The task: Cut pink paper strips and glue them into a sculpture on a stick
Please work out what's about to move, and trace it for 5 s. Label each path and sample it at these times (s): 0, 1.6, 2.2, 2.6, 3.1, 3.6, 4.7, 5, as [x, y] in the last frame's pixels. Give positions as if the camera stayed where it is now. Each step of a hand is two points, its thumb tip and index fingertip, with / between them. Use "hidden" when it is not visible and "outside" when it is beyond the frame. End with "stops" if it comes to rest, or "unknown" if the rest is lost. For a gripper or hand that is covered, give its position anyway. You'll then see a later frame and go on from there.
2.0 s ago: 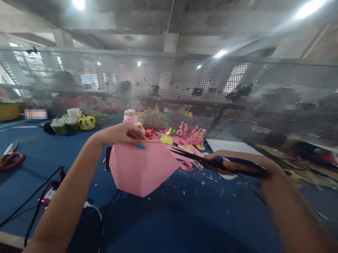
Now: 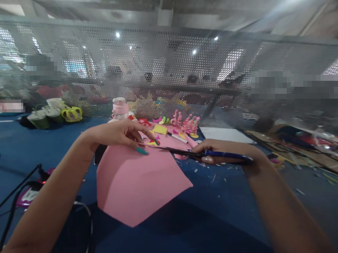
pink paper sheet: [140, 181] [170, 147] [165, 140] stops
blue-handled scissors: [203, 155] [223, 144] [193, 137] [183, 158] [171, 171] [168, 175] [167, 178] [166, 179]
thin pink paper strip: hidden hidden [143, 159] [144, 159] [150, 170] [147, 164] stops
left hand: [141, 150]/[155, 141] [148, 134]/[150, 128] [151, 153]/[149, 147] [149, 161]/[147, 154] [155, 170]/[147, 162] [153, 167]/[146, 157] [153, 172]/[145, 154] [154, 176]/[147, 157]
right hand: [198, 162]/[199, 164] [204, 144]/[222, 151] [192, 136]/[196, 134] [181, 155]/[184, 157] [167, 167]/[171, 169] [164, 175]/[169, 176] [167, 183]/[167, 179] [165, 184]/[165, 177]

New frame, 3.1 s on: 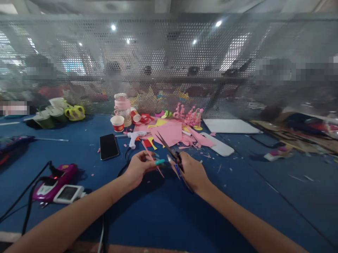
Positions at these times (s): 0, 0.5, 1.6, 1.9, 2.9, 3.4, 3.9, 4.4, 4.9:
blue-handled scissors: [176, 163] [173, 166] [172, 170] [171, 171] [187, 158] [189, 155] [189, 155] [187, 157] [186, 157]
thin pink paper strip: [155, 162] [152, 157] [150, 158] [150, 158] [161, 152] [160, 151] [158, 152] [156, 152] [155, 152]
left hand: [160, 162]/[152, 155] [158, 160]/[150, 151] [158, 164]/[149, 148] [159, 168]/[152, 150] [144, 141]/[146, 146] [144, 149]/[144, 157] stops
right hand: [172, 159]/[176, 161] [169, 167]/[174, 168] [172, 175]/[172, 170] [171, 176]/[170, 169] [173, 163]/[182, 163] [182, 158]/[190, 157] [183, 160]/[190, 155] [181, 161]/[188, 155] [182, 163]/[189, 158]

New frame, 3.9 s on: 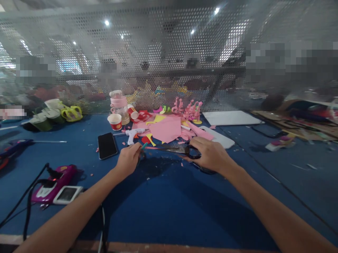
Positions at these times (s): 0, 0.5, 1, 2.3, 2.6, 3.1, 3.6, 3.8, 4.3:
blue-handled scissors: [187, 150] [186, 152] [185, 152] [183, 155] [182, 155] [181, 156] [181, 157] [181, 157] [184, 149]
thin pink paper strip: [156, 148] [154, 149] [153, 149] [151, 150] [151, 151] [152, 152] [153, 153] [153, 153] [164, 154]
right hand: [181, 155]/[189, 150] [180, 156]/[187, 150] [180, 158]/[188, 153] [181, 160]/[187, 156] [180, 160]/[186, 156] [179, 163]/[185, 157] [179, 162]/[186, 159] [179, 162]/[186, 160] [184, 154]/[188, 152]

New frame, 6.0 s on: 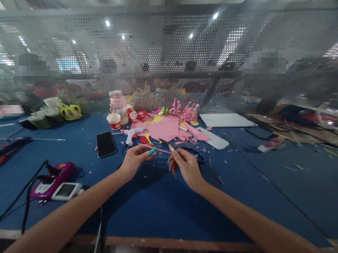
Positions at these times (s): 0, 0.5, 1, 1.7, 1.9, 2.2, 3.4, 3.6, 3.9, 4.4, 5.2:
thin pink paper strip: [157, 149] [131, 139] [120, 129] [120, 131] [132, 133] [143, 137] [147, 144] [147, 143] [144, 142] [149, 140] [149, 139]
white hot glue gun: [132, 134] [132, 134] [129, 135] [151, 126] [169, 133] [182, 139] [169, 145] [167, 146] [174, 141] [176, 140] [171, 144]
left hand: [153, 150]/[152, 147] [132, 133]/[131, 130] [124, 131]/[123, 134] [124, 134]/[124, 135] [135, 138]/[135, 136] [143, 144]/[143, 145] [150, 150]/[147, 150] [149, 151]/[145, 150] [143, 149]/[144, 148] [149, 151]/[147, 150] [149, 150]/[146, 145]
right hand: [172, 150]/[171, 160] [162, 155]/[162, 160] [130, 135]/[135, 133] [151, 131]/[152, 128] [168, 137]/[164, 135] [180, 147]/[173, 148] [167, 156]/[166, 164] [165, 157]/[166, 163] [172, 152]/[169, 159] [173, 150]/[169, 158] [168, 154]/[167, 162]

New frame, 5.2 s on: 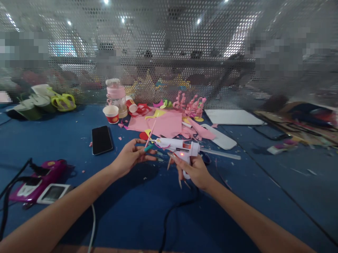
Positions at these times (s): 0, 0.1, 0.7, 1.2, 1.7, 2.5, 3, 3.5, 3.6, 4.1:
white hot glue gun: [181, 148] [181, 148] [181, 147] [183, 148] [181, 148] [182, 147] [183, 146] [184, 144] stops
left hand: [149, 148]/[146, 143] [150, 148]/[146, 143] [152, 149]/[145, 148] [150, 148]/[144, 147] [151, 149]/[144, 148] [151, 149]/[143, 148] [152, 150]/[144, 149] stops
right hand: [172, 156]/[170, 163] [172, 156]/[170, 163] [172, 154]/[170, 163] [173, 156]/[169, 157] [172, 156]/[170, 160] [172, 155]/[168, 155] [173, 154]/[172, 160] [174, 152]/[179, 164] [174, 152]/[177, 163] [176, 151]/[179, 161]

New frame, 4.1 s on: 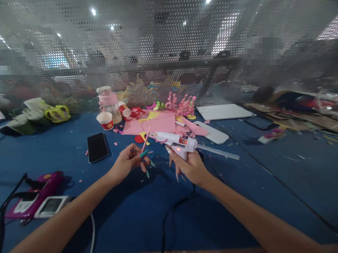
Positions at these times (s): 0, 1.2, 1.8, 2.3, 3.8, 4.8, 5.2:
thin pink paper strip: [146, 140] [148, 141] [147, 140] [147, 139] [117, 130] [155, 163] [157, 160]
white hot glue gun: [177, 143] [183, 141] [180, 142] [179, 142] [126, 144] [122, 138] [122, 138]
left hand: [146, 154]/[140, 154] [147, 156]/[142, 156] [147, 155]/[141, 154] [146, 154]/[140, 153] [121, 136]/[116, 136] [144, 166]/[147, 159] [155, 185]/[154, 154]
right hand: [168, 152]/[172, 161] [172, 149]/[169, 151] [170, 151]/[174, 160] [170, 152]/[172, 160] [122, 143]/[120, 138] [167, 156]/[167, 163] [165, 154]/[168, 163]

